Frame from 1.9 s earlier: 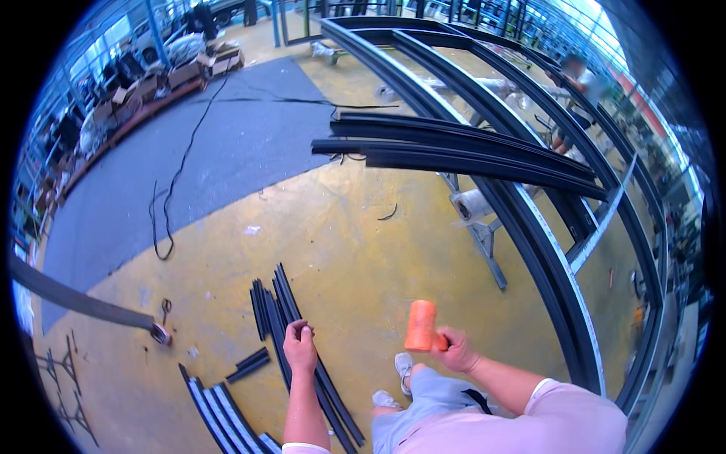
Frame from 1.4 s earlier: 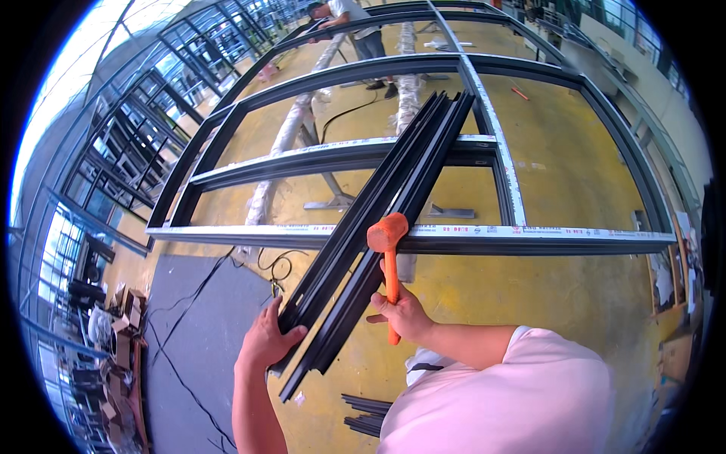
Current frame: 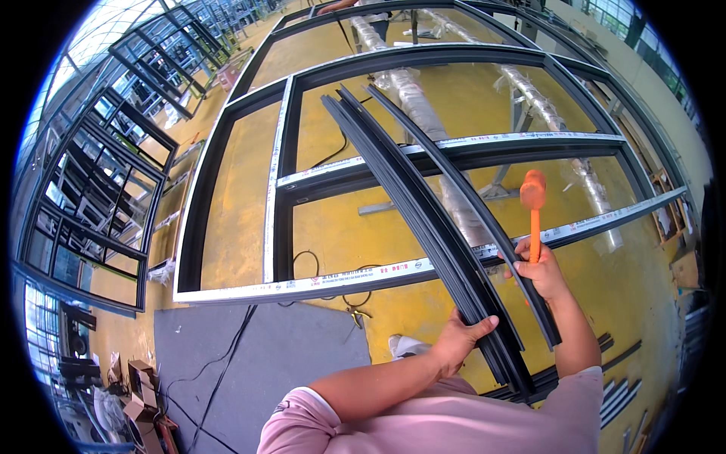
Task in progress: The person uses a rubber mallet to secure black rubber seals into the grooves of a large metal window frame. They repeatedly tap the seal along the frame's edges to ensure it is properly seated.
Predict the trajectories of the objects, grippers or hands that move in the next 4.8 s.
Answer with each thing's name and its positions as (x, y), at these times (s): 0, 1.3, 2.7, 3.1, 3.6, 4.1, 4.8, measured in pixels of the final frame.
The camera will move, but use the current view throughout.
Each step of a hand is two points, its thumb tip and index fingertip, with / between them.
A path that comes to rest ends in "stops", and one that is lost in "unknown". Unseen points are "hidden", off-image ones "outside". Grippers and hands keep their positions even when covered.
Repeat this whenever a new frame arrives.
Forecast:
orange rubber mallet: (534, 216) (215, 270) (224, 244) (222, 239) (224, 238) (223, 243) (189, 323)
long black seal strip: (467, 191) (212, 230) (216, 205) (215, 220) (218, 220) (214, 218) (216, 199)
bundle of black seal strips: (425, 216) (220, 172) hidden hidden hidden hidden hidden
left hand: (496, 316)/(481, 308) (215, 213)/(222, 209) (222, 176)/(225, 176) (223, 177)/(227, 178) (225, 177)/(229, 178) (220, 177)/(223, 178) (217, 190)/(220, 190)
right hand: (518, 266)/(518, 253) (208, 297)/(214, 281) (211, 260)/(214, 260) (210, 259)/(214, 257) (211, 257)/(216, 257) (212, 258)/(215, 261) (211, 329)/(210, 327)

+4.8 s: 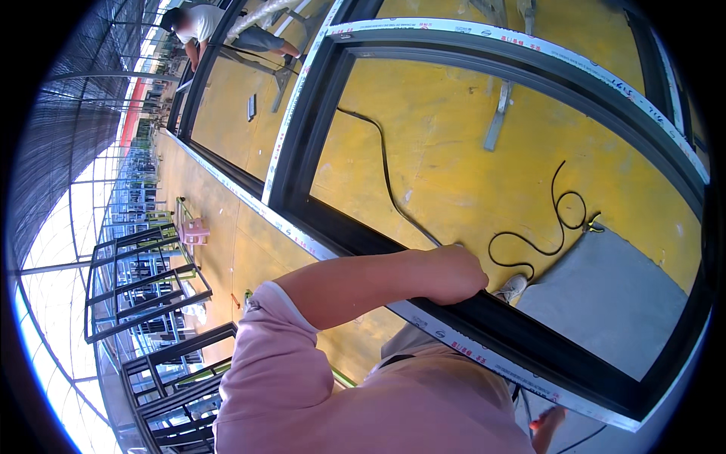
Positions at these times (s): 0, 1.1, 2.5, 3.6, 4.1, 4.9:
orange rubber mallet: (538, 427) (332, 199) (567, 340) (657, 350) (641, 281) (496, 195)
long black seal strip: (482, 304) (408, 265) (470, 320) (515, 342) (429, 260) (429, 260)
left hand: (462, 294)/(460, 289) (450, 311)/(483, 276) (419, 299)/(413, 293) (593, 374)/(569, 379) (497, 256)/(490, 245) (321, 208)/(329, 194)
right hand: (566, 396)/(555, 399) (347, 203)/(353, 205) (550, 379)/(555, 378) (649, 402)/(656, 377) (636, 354)/(639, 327) (523, 258)/(519, 233)

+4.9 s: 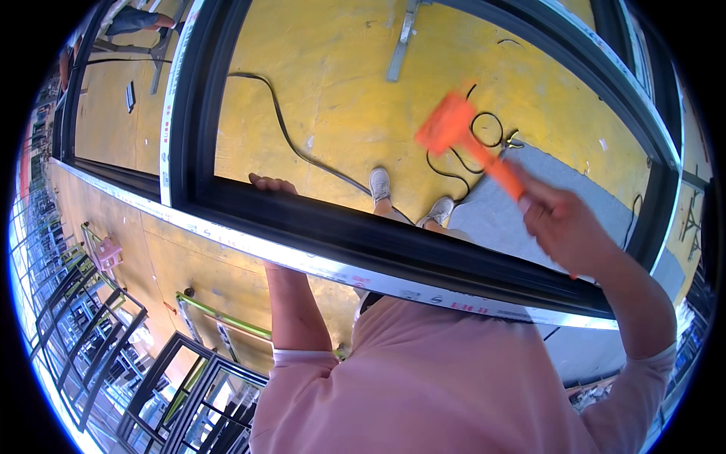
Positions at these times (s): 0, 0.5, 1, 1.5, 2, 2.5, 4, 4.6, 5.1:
orange rubber mallet: (474, 148) (380, 156) (260, 143) (115, 150) (133, 175) (113, 156) (650, 269) (647, 257) (643, 246)
left hand: (241, 197)/(247, 178) (242, 192)/(247, 179) (229, 207)/(242, 181) (254, 207)/(271, 182) (258, 206)/(274, 181) (218, 195)/(229, 172) unknown
right hand: (520, 217)/(502, 187) (438, 177)/(421, 155) (300, 160)/(302, 139) (106, 112)/(120, 93) (131, 145)/(145, 128) (128, 150)/(132, 125) (635, 287)/(636, 277) (633, 278)/(633, 265) (631, 271)/(627, 256)

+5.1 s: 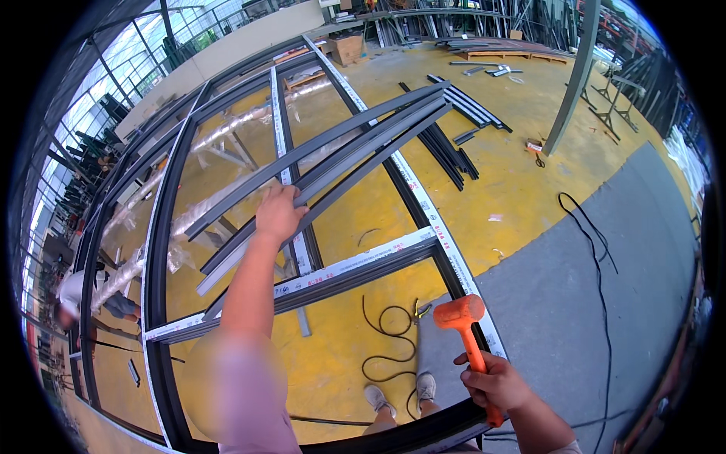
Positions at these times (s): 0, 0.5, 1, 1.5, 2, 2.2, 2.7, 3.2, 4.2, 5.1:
orange rubber mallet: (470, 338) (474, 338) (401, 297) (376, 345) (377, 335) (372, 342) (356, 297) (356, 289) (340, 309) (419, 289)
long black seal strip: (346, 185) (371, 176) (235, 198) (245, 353) (283, 335) (280, 339) (274, 313) (272, 309) (292, 308) (307, 301)
bundle of black seal strips: (323, 168) (308, 176) stops
left hand: (305, 204)/(295, 194) (334, 218)/(331, 219) (282, 255)/(284, 231) (219, 351)/(227, 348) (259, 340)/(262, 333) (256, 341)/(258, 337) (243, 322)/(249, 317) (242, 318)/(241, 315) (234, 322)/(236, 313) (233, 322)/(236, 311)
right hand: (464, 376)/(458, 365) (465, 375)/(463, 369) (379, 355)/(393, 344) (400, 362)/(397, 360) (404, 342)/(398, 341) (401, 346)/(393, 345) (382, 299)/(376, 298) (377, 288)/(372, 286) (364, 300)/(357, 295) (421, 316)/(429, 299)

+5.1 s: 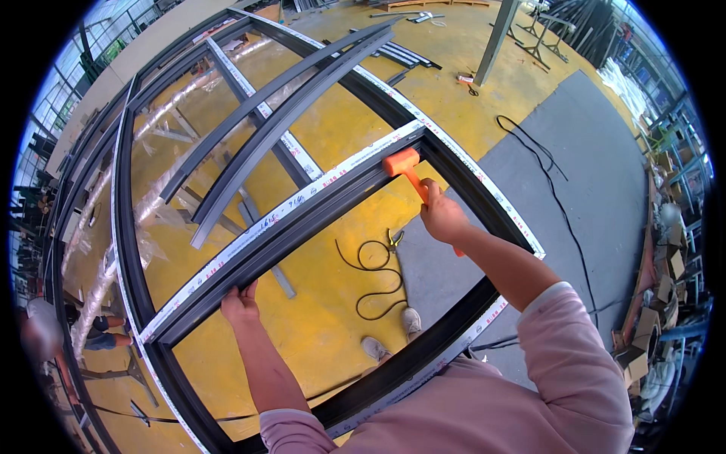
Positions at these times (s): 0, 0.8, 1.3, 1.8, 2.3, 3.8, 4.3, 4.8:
orange rubber mallet: (414, 182) (423, 173) (420, 165) (424, 192) (421, 178) (285, 339) (313, 322) (312, 298)
long black seal strip: (301, 235) (294, 241) (289, 239) (291, 239) (285, 243) (215, 303) (235, 283) (262, 261)
left hand: (228, 286)/(228, 274) (228, 283)/(229, 271) (230, 281)/(230, 269) (228, 286)/(227, 273) (217, 291)/(219, 271) (187, 320)/(179, 298) (183, 319)/(177, 298) (213, 296)/(221, 286)
right hand: (423, 205)/(425, 190) (449, 195)/(422, 174) (451, 190)/(428, 167) (440, 209)/(441, 202) (439, 198)/(440, 194) (284, 303)/(277, 327) (316, 270)/(298, 290) (346, 256)/(323, 279)

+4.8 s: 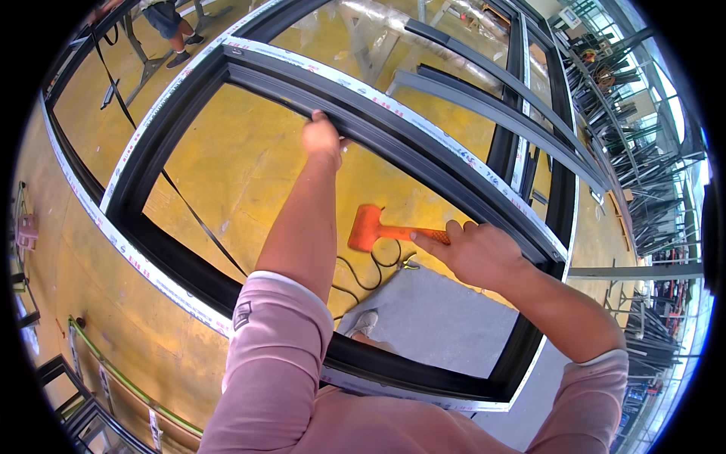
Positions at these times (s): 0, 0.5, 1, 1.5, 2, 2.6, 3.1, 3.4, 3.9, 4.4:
orange rubber mallet: (392, 232) (511, 261) (529, 288) (517, 329) (475, 367) (447, 383) (445, 396) (415, 390) (135, 361) (45, 288)
long black seal strip: (397, 157) (439, 182) (443, 187) (443, 187) (443, 187) (443, 187) (443, 187) (443, 187) hidden hidden
bundle of black seal strips: (510, 108) (510, 108) (510, 108) (510, 108) (528, 114) (547, 123) (478, 142) hidden hidden hidden
left hand: (316, 110)/(327, 115) (435, 179)/(439, 180) (459, 203)/(463, 205) (487, 225)/(475, 218) (478, 109)/(508, 72) (472, 84)/(480, 72) (243, 354)/(225, 301) outside (124, 441)/(118, 434) (34, 311)/(37, 306)
right hand: (460, 250)/(422, 236) (540, 281)/(522, 264) (554, 297)/(546, 285) (531, 356)/(538, 339) (484, 402)/(500, 383) (446, 422)/(464, 408) (438, 430)/(439, 412) (403, 428)/(407, 421) (164, 400)/(169, 393) (56, 331)/(56, 308)

